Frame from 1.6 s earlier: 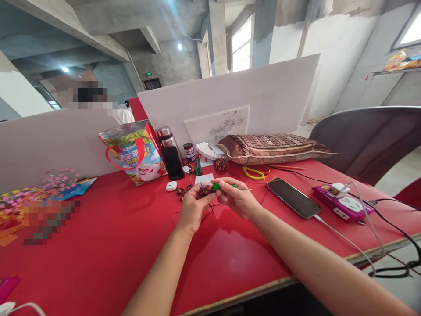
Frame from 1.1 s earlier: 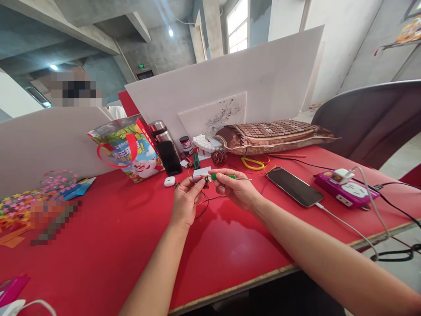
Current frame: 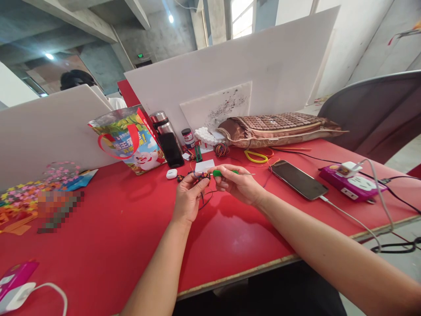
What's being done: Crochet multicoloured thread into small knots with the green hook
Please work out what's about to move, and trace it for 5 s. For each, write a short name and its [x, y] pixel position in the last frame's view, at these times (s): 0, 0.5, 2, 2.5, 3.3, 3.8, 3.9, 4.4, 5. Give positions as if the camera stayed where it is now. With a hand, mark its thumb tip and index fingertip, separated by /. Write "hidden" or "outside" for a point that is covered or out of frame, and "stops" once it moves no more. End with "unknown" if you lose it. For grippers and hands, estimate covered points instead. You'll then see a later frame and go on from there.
multicoloured crocheted thread piece: [203, 176] [203, 177] [205, 178] [202, 183] [203, 180] [204, 179] [205, 178] [212, 188] [209, 188]
left hand: [211, 180]/[203, 175] [209, 181]/[202, 178] [204, 183]/[204, 186] [199, 181]/[205, 173] [209, 180]/[200, 169] [211, 180]/[203, 171] [211, 181]/[204, 172] [217, 190]/[214, 175] [212, 190]/[211, 170]
right hand: [219, 168]/[212, 173] [219, 168]/[212, 172] [219, 168]/[214, 173] [216, 171]/[213, 178] [216, 170]/[210, 176] [213, 172]/[210, 172] [216, 167]/[210, 171] [220, 159]/[220, 180] [222, 158]/[218, 180]

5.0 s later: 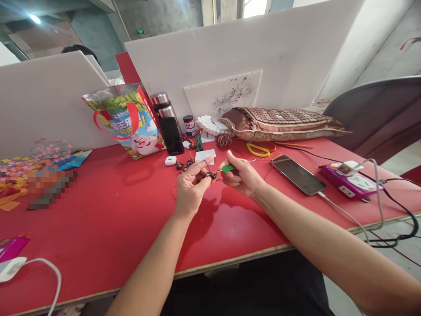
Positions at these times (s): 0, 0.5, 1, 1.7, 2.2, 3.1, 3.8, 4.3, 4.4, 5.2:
green crochet hook: [231, 168] [233, 167] [235, 178] [229, 172] [235, 170] [240, 168] [240, 168] [238, 170] [237, 171] [238, 165]
multicoloured crocheted thread piece: [209, 176] [210, 177] [209, 174] [208, 175] [215, 185] [217, 185] [215, 184] [212, 181] [212, 181] [216, 180]
left hand: [212, 178]/[213, 158] [213, 179]/[215, 161] [214, 176]/[212, 160] [210, 173]/[207, 157] [218, 186]/[225, 167] [220, 187]/[227, 170] [218, 186]/[223, 170] [216, 182]/[217, 168] [214, 182]/[216, 167] [221, 181]/[220, 163]
right hand: [225, 146]/[219, 168] [226, 147]/[222, 168] [216, 174]/[209, 168] [216, 167]/[210, 167] [223, 154]/[224, 176] [227, 156]/[227, 174] [226, 156]/[227, 175] [223, 157]/[222, 176] [221, 159]/[221, 179] [227, 149]/[226, 169]

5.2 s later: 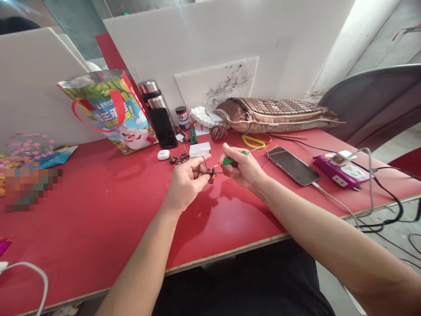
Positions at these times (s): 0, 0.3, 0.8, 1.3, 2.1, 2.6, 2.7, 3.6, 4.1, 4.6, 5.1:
green crochet hook: [233, 158] [228, 161] [232, 164] [240, 158] [240, 157] [240, 158] [240, 158] [241, 160] [240, 161] [239, 169] [242, 157]
multicoloured crocheted thread piece: [210, 174] [212, 173] [219, 180] [220, 183] [217, 179] [217, 181] [217, 181] [217, 183] [216, 182] [213, 179] [217, 178]
left hand: [215, 175]/[214, 156] [215, 174]/[214, 153] [224, 182]/[228, 159] [226, 187]/[231, 163] [223, 183]/[224, 161] [223, 184]/[226, 162] [223, 184]/[226, 162] [221, 185]/[224, 165] [219, 185]/[221, 165] [214, 181]/[215, 179] [220, 178]/[221, 155]
right hand: [221, 140]/[220, 162] [217, 146]/[213, 163] [221, 139]/[227, 166] [224, 137]/[229, 167] [226, 134]/[227, 166] [227, 133]/[227, 166] [227, 133]/[227, 166] [224, 140]/[226, 170] [222, 145]/[226, 171] [214, 160]/[221, 180] [233, 130]/[228, 164]

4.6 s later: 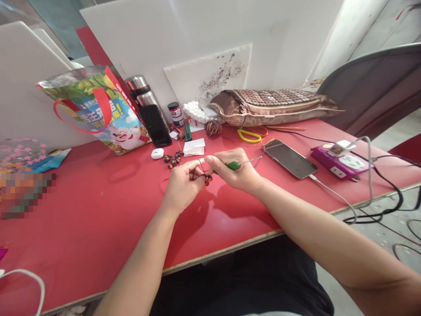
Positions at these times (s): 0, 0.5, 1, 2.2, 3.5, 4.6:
green crochet hook: [232, 166] [233, 154] [229, 148] [222, 139] [234, 129] [221, 145]
multicoloured crocheted thread piece: [207, 177] [209, 176] [203, 170] [207, 142] [208, 146] [196, 144]
left hand: [207, 180]/[208, 177] [212, 177]/[213, 153] [207, 169]/[212, 149] [210, 137]/[210, 126] [213, 143]/[213, 129] [198, 138]/[198, 131]
right hand: [203, 158]/[213, 178] [223, 125]/[220, 162] [215, 124]/[217, 158] [221, 124]/[221, 138] [221, 117]/[224, 139] [209, 147]/[199, 140]

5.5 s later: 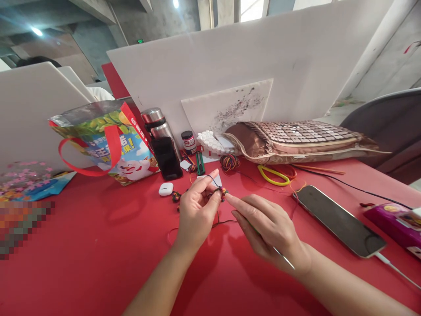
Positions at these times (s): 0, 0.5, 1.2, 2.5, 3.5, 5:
green crochet hook: [253, 227] [264, 209] [260, 201] [249, 195] stops
multicoloured crocheted thread piece: [220, 193] [222, 203] [231, 210] [228, 198] stops
left hand: [222, 189]/[222, 170] [223, 202]/[239, 192] [235, 206]/[235, 190] [231, 197]/[229, 191] [229, 195]/[240, 195] [235, 196]/[237, 204]
right hand: [240, 214]/[223, 196] [246, 203]/[234, 210] [249, 199]/[239, 203] [248, 188]/[236, 186] [249, 182]/[238, 183] [248, 185]/[237, 185]

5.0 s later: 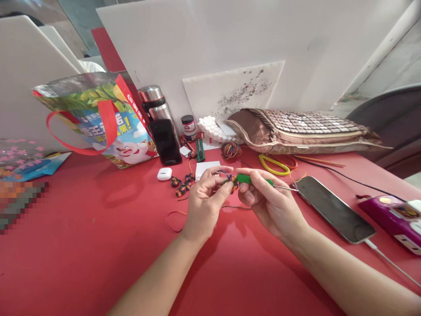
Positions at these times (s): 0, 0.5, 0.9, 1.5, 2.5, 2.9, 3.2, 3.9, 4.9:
green crochet hook: [253, 180] [251, 187] [253, 180] [247, 181] [247, 186] [245, 190] [248, 187] [248, 186] [252, 183]
multicoloured crocheted thread piece: [232, 182] [227, 182] [232, 180] [226, 180] [224, 185] [222, 183] stops
left hand: [235, 182]/[237, 189] [231, 179]/[233, 182] [234, 180]/[235, 179] [231, 176]/[226, 164] [232, 177]/[221, 163] [230, 178]/[221, 165] [228, 179]/[220, 162] [226, 179]/[218, 161] [228, 176]/[219, 159]
right hand: [251, 170]/[238, 171] [251, 179]/[236, 179] [255, 170]/[240, 169] [247, 175]/[235, 170] [241, 182]/[230, 178] [241, 190]/[230, 176] [243, 186]/[232, 177] [251, 170]/[235, 177] [253, 169]/[238, 176]

